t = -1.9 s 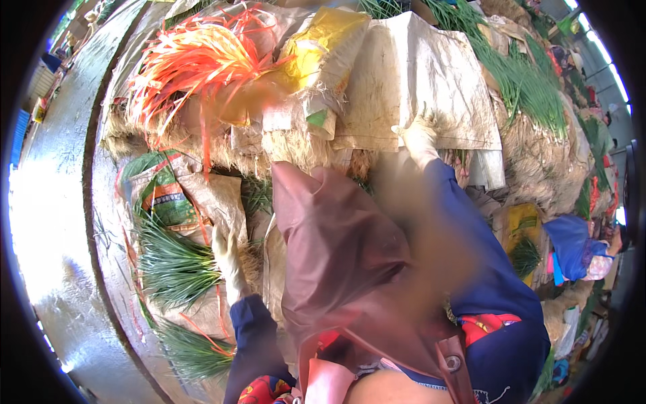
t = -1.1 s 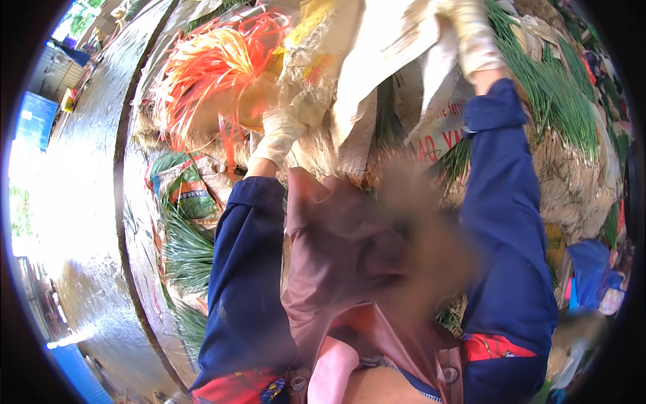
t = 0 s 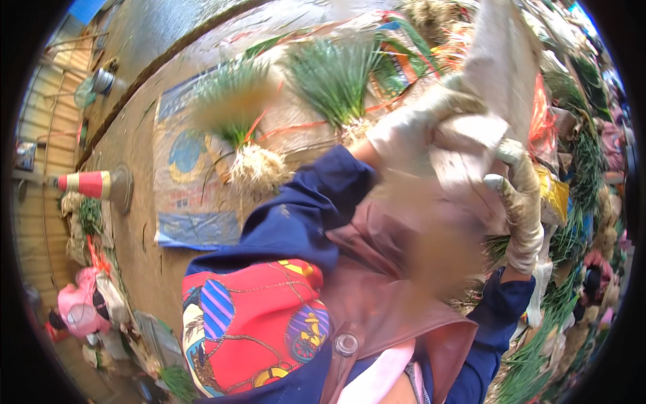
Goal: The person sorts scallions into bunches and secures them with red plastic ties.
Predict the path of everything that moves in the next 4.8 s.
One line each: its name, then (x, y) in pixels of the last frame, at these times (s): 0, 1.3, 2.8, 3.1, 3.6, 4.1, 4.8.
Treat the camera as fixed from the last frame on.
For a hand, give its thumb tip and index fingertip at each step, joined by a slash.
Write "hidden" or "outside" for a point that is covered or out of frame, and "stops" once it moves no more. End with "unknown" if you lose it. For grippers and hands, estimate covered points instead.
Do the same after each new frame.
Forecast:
beige woven sack: (490, 96) (389, 59) stops
white and yellow sack with green and black print: (550, 192) (536, 236) (555, 165) (554, 184) (555, 218) (538, 198) (556, 232)
plain pinkish-white sack: hidden (534, 191) (538, 237) (543, 246) (539, 294) (523, 324) (523, 324)
large pile of loose scallions: hidden (516, 193) (516, 193) (516, 193) (537, 262) (533, 287) (533, 287)
left hand: (480, 103)/(482, 98) (505, 165)/(516, 144) (517, 158)/(522, 148) (519, 168)/(515, 148) (530, 225)/(530, 218) (513, 172)/(508, 171) (509, 272)/(500, 260)
right hand: (484, 178)/(494, 147) (529, 247)/(525, 249) (511, 230)/(517, 226) (527, 228)/(527, 223) (523, 315)/(524, 304) (484, 331)/(479, 330) (487, 297)/(485, 305)

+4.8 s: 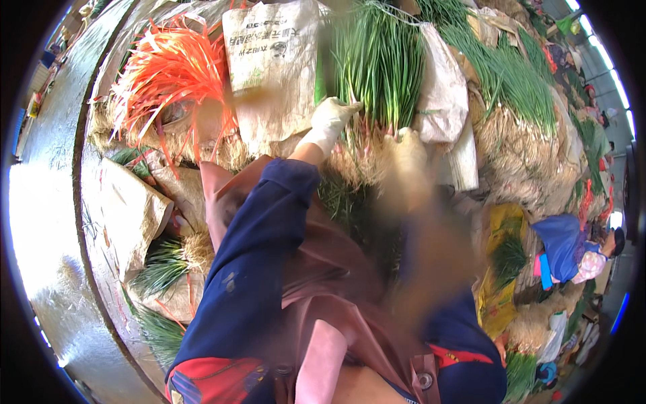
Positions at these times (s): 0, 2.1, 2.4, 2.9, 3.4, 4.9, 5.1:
small bunch of scallions: hidden (331, 146) (339, 138) (338, 141) (304, 139) (324, 164) (296, 147)
left hand: (361, 107)/(344, 114) (332, 165)/(343, 170) (349, 158)/(355, 159) (339, 162)/(353, 165) (319, 152)/(335, 152) (330, 181)/(354, 178) (310, 160)/(325, 155)
right hand: (388, 138)/(400, 140) (367, 138)/(381, 144) (354, 156)/(361, 153) (371, 151)/(365, 150) (360, 135)/(374, 137) (375, 163)/(376, 168) (356, 154)/(373, 156)

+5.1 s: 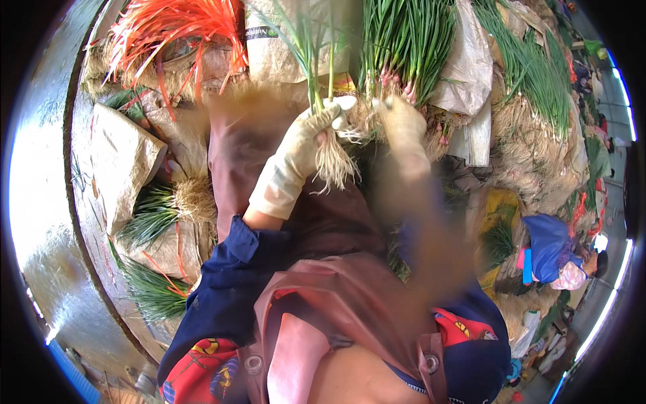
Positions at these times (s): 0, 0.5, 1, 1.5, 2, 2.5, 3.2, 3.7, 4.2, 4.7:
small bunch of scallions: (318, 89) (311, 95) (353, 99) (344, 102) (329, 90) (349, 82) (357, 69) (344, 79) (337, 75) (328, 72)
left hand: (333, 104)/(348, 102) (343, 118)/(348, 111) (374, 123)/(372, 119) (346, 128)/(361, 124) (344, 109)/(359, 108) (376, 101)/(377, 100) (393, 116)/(393, 115) (371, 101)/(374, 98) (365, 95)/(367, 92) (355, 85)/(354, 85)
right hand: (373, 108)/(389, 114) (399, 93)/(397, 96) (371, 107)/(372, 106) (359, 111)/(344, 102) (376, 105)/(386, 110) (401, 87)/(414, 98) (406, 82)/(408, 88) (390, 95)/(405, 103) (391, 68)/(390, 82) (372, 90)/(387, 96)

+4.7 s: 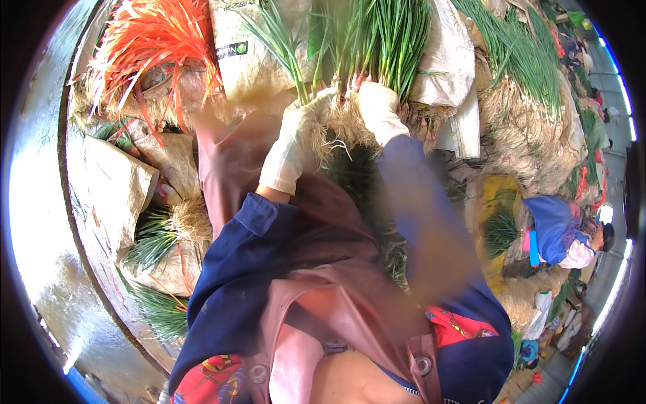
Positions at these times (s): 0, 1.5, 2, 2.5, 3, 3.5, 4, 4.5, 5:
small bunch of scallions: (300, 83) (332, 96) (319, 92) (338, 94) (335, 102) (328, 91) (337, 98) (332, 92) (340, 108)
left hand: (328, 92)/(329, 92) (348, 120)/(351, 116) (323, 114)/(333, 111) (357, 117)/(359, 117) (343, 125)/(350, 130) (348, 108)/(356, 106) (356, 120)/(360, 120) (350, 119)/(357, 115) (354, 132)/(359, 137)
right hand: (350, 93)/(366, 98) (355, 94)/(349, 98) (357, 132)/(360, 131) (355, 101)/(355, 105) (353, 107)/(349, 109) (387, 88)/(396, 97) (359, 100)/(354, 96) (386, 81)/(393, 96) (365, 115)/(369, 117)

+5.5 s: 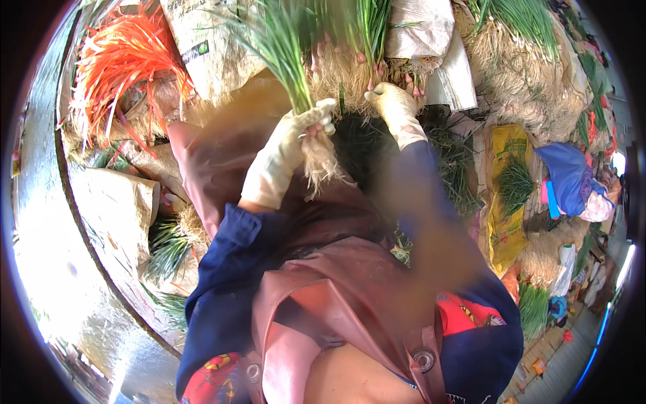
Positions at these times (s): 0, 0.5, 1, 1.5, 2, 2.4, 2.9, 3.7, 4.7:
small bunch of scallions: (296, 83) (319, 80) (303, 87) (316, 86) (303, 104) (289, 77) (294, 72) (303, 79) (303, 94)
left hand: (319, 109)/(329, 103) (343, 97)/(345, 96) (322, 101)/(330, 96) (339, 104)/(342, 110) (317, 139)/(339, 130) (308, 92)/(313, 94) (320, 85)/(325, 89) (330, 96)/(335, 95) (332, 117)/(331, 116)
right hand: (368, 95)/(379, 97) (345, 64)/(346, 79) (368, 96)/(380, 98) (332, 80)/(330, 85) (381, 102)/(390, 109) (350, 60)/(367, 64) (343, 86)/(349, 89) (331, 64)/(332, 70) (331, 97)/(336, 103)

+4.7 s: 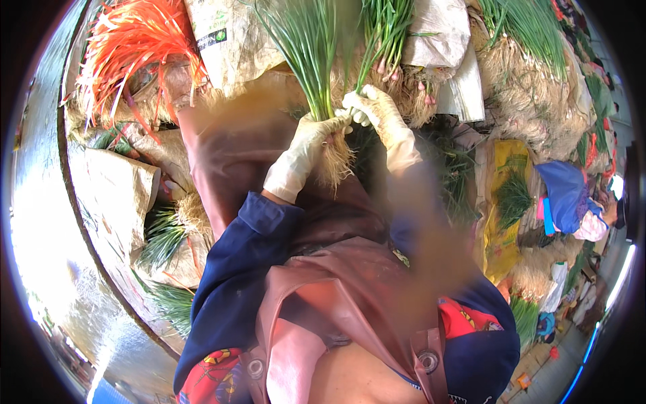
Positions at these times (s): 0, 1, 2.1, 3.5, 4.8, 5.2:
small bunch of scallions: (319, 91) (322, 83) (311, 75) (337, 92) (333, 81) (332, 86)
left hand: (346, 116)/(345, 115) (344, 102)/(353, 102) (335, 96)/(347, 87) (366, 120)/(362, 116) (351, 108)/(365, 107) (349, 112)/(364, 111)
right hand: (346, 97)/(349, 103) (394, 63)/(393, 68) (381, 87)/(388, 83) (376, 77)/(381, 84) (365, 130)/(368, 123) (386, 100)/(374, 100)

